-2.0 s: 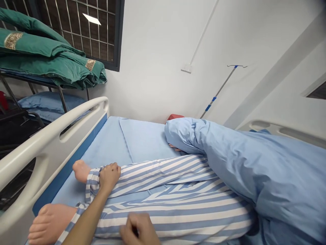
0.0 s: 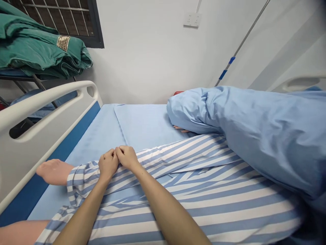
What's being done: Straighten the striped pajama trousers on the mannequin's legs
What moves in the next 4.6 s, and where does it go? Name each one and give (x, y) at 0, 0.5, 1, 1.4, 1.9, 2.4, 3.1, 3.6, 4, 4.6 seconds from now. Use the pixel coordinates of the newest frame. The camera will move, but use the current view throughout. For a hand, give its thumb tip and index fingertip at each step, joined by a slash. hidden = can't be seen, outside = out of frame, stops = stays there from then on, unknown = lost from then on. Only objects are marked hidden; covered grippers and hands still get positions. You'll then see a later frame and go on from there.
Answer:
blue and white striped pajama trousers: (168, 188) (171, 186) (167, 187) (169, 186) (176, 186) (171, 186) (171, 185) (180, 184) (174, 182) (173, 185)
left hand: (117, 152)/(117, 159) (123, 143)/(124, 151) (123, 147)/(124, 156) (127, 148)/(127, 156) (134, 136)/(133, 145) (137, 143)/(138, 150) (143, 145)/(142, 153) (149, 132)/(149, 139) (151, 138)/(151, 146) (152, 139)/(152, 146)
right hand: (118, 149)/(121, 158) (127, 139)/(128, 150) (125, 141)/(128, 150) (130, 144)/(131, 153) (138, 138)/(139, 148) (141, 138)/(143, 147) (147, 140)/(149, 148) (155, 133)/(153, 144) stops

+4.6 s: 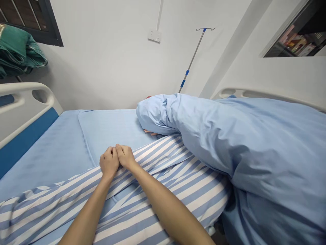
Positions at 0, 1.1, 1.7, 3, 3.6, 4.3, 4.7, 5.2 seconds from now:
blue and white striped pajama trousers: (134, 194) (140, 188) (140, 187) (143, 187) (150, 188) stops
left hand: (114, 147)/(115, 155) (124, 143)/(125, 149) (128, 144)/(128, 151) (134, 144)/(135, 150) (137, 140)/(137, 148) (145, 140)/(146, 146) (148, 133)/(149, 140) (154, 136)/(154, 143)
right hand: (117, 144)/(117, 154) (127, 138)/(130, 145) (134, 139)/(137, 146) (136, 137)/(139, 145) (142, 136)/(143, 145) (146, 135)/(145, 140) (152, 130)/(150, 138) (157, 130)/(154, 136)

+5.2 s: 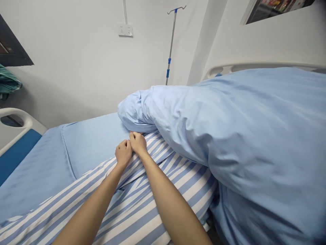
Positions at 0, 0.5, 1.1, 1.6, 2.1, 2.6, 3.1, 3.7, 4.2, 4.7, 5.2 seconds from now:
blue and white striped pajama trousers: (127, 199) (130, 200) (118, 204) (106, 209) (75, 225) (86, 217) (94, 214) (104, 202) (115, 200) (120, 197) (123, 197)
left hand: (128, 140)/(129, 148) (133, 139)/(136, 143) (16, 201)/(14, 215) (17, 211)/(27, 212) unknown
right hand: (131, 133)/(130, 139) (137, 130)/(136, 134) (136, 133)/(136, 138) (134, 135)/(135, 139) outside/(9, 219) (17, 190)/(23, 201) (48, 176)/(54, 186) (83, 156)/(86, 167) (103, 147)/(107, 156) (132, 133)/(134, 142) (146, 130)/(147, 138)

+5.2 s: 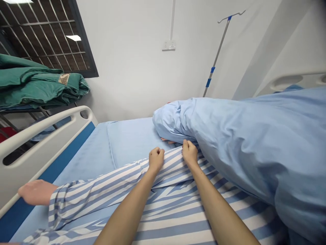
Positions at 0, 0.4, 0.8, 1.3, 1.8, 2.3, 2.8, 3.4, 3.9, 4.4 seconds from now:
blue and white striped pajama trousers: (157, 197) (148, 194) (130, 198) (117, 197) (123, 196) (134, 193) (142, 191) (151, 190) (156, 193) (149, 198)
left hand: (161, 150)/(160, 156) (86, 170)/(82, 179) (87, 177)/(86, 184) (78, 168)/(82, 176) (96, 162)/(97, 171) (114, 159)/(114, 167) (129, 153)/(130, 160) (150, 147)/(150, 155) (165, 147)/(166, 154) (125, 184)/(122, 193)
right hand: (185, 140)/(184, 147) (178, 142)/(178, 147) (129, 156)/(133, 163) (84, 165)/(87, 175) (96, 161)/(100, 170) (114, 156)/(118, 165) (134, 151)/(137, 160) (155, 144)/(157, 153) (169, 142)/(168, 149) (159, 159)/(159, 158)

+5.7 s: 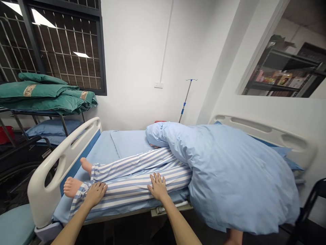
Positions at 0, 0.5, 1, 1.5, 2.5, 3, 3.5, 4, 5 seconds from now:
left hand: (103, 190)/(107, 187) (108, 191)/(105, 183) (109, 191)/(104, 183) (109, 191)/(104, 183) (109, 191)/(104, 183) (109, 192)/(104, 183) (111, 192)/(105, 183) (109, 192)/(105, 184) (107, 194)/(105, 185)

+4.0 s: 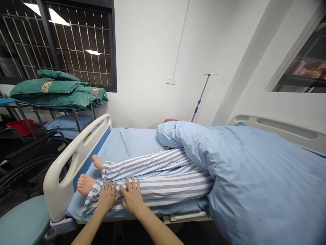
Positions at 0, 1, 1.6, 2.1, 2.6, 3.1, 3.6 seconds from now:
right hand: (123, 201)/(121, 186) (120, 210)/(118, 190) (131, 213)/(127, 194) unknown

